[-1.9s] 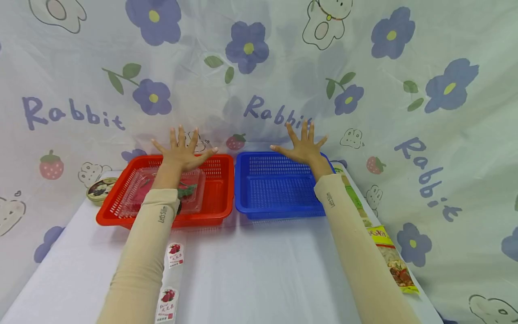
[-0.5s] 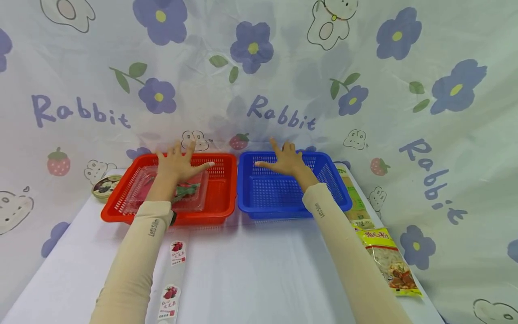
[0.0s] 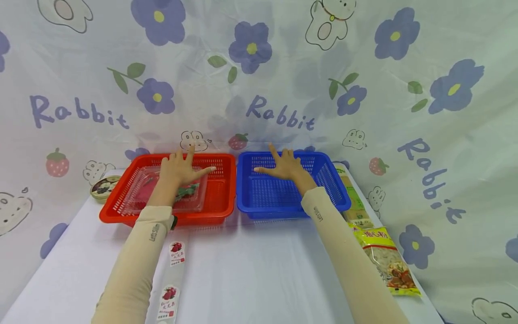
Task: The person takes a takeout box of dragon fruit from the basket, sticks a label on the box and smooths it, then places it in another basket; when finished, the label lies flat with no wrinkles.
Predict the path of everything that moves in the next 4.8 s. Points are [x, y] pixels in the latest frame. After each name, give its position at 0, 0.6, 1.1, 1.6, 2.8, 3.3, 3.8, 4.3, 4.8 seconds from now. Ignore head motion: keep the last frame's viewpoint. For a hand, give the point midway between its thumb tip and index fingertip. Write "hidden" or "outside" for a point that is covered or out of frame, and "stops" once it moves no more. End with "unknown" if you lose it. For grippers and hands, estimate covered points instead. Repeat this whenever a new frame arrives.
left hand: [196, 157] [203, 164] [201, 169] [202, 175] [196, 189] [189, 193] [179, 198] [166, 206] [161, 212]
right hand: [259, 156] [256, 161] [252, 167] [251, 171] [241, 178] [240, 178] unknown

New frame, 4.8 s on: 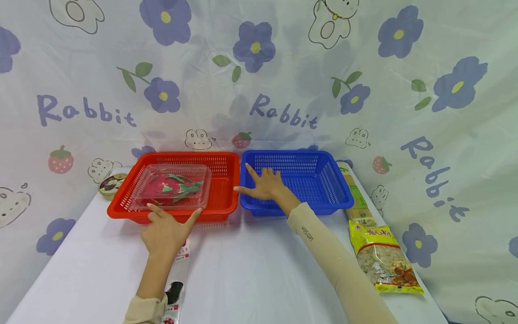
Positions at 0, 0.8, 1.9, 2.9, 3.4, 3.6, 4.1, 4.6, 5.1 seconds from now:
right hand: [236, 176] [220, 178] [206, 186] [199, 189] [196, 191] stops

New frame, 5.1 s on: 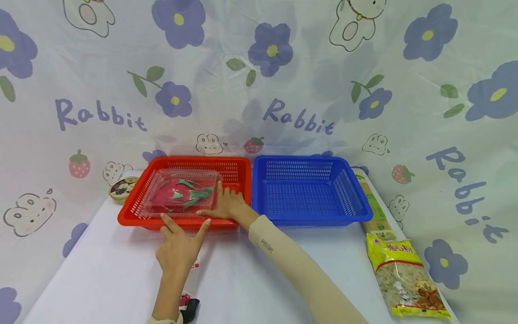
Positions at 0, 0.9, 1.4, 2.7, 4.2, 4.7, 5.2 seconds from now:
right hand: [203, 197] [201, 196] [201, 194] [199, 188] [202, 182] stops

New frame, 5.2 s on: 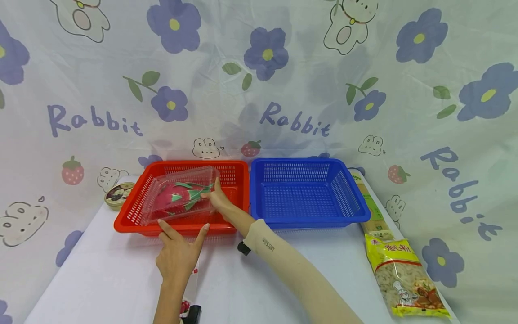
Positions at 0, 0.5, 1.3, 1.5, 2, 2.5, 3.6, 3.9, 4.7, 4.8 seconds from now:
clear plastic takeout box of dragon fruit: [180, 193] [178, 193] [178, 190] [178, 190] [177, 193] [182, 191] [190, 190] [193, 192] [201, 191] [201, 191]
right hand: [203, 185] [203, 185] [206, 185] [207, 185] [206, 188] [212, 186] [221, 186] [224, 187] [232, 186] [232, 187]

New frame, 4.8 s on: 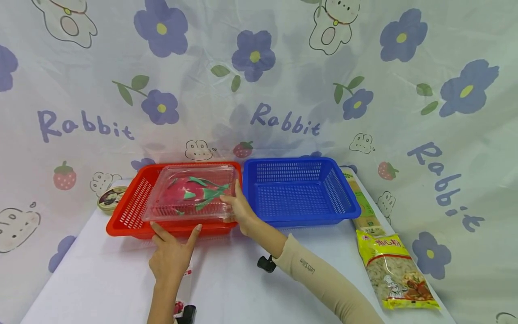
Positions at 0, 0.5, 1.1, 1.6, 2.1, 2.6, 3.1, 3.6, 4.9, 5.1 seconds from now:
clear plastic takeout box of dragon fruit: [192, 192] [193, 193] [200, 191] [204, 193] [206, 193] [210, 196] [216, 197] [220, 201] [222, 210] [222, 211]
left hand: [168, 227] [168, 227] [168, 227] [167, 227] [168, 227] [167, 228] [166, 229] [167, 231] [180, 229] [181, 229]
right hand: [223, 187] [227, 189] [234, 188] [239, 189] [242, 189] [246, 192] [252, 194] [257, 196] [259, 205] [260, 208]

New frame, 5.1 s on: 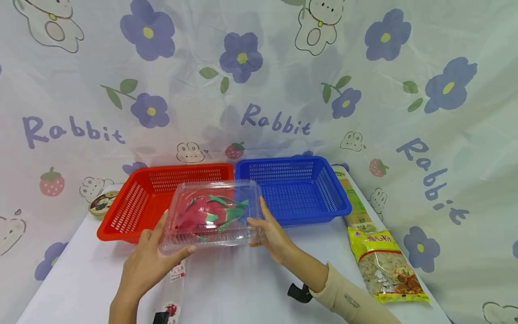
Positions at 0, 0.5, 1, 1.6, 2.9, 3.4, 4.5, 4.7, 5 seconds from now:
clear plastic takeout box of dragon fruit: [212, 212] [215, 220] [217, 226] [217, 230] [226, 243] [229, 246] [236, 259] stops
left hand: [171, 232] [176, 233] [177, 237] [177, 242] [185, 256] [188, 259] [196, 275] stops
right hand: [250, 208] [252, 214] [253, 221] [253, 230] [260, 247] [264, 251] [269, 263] stops

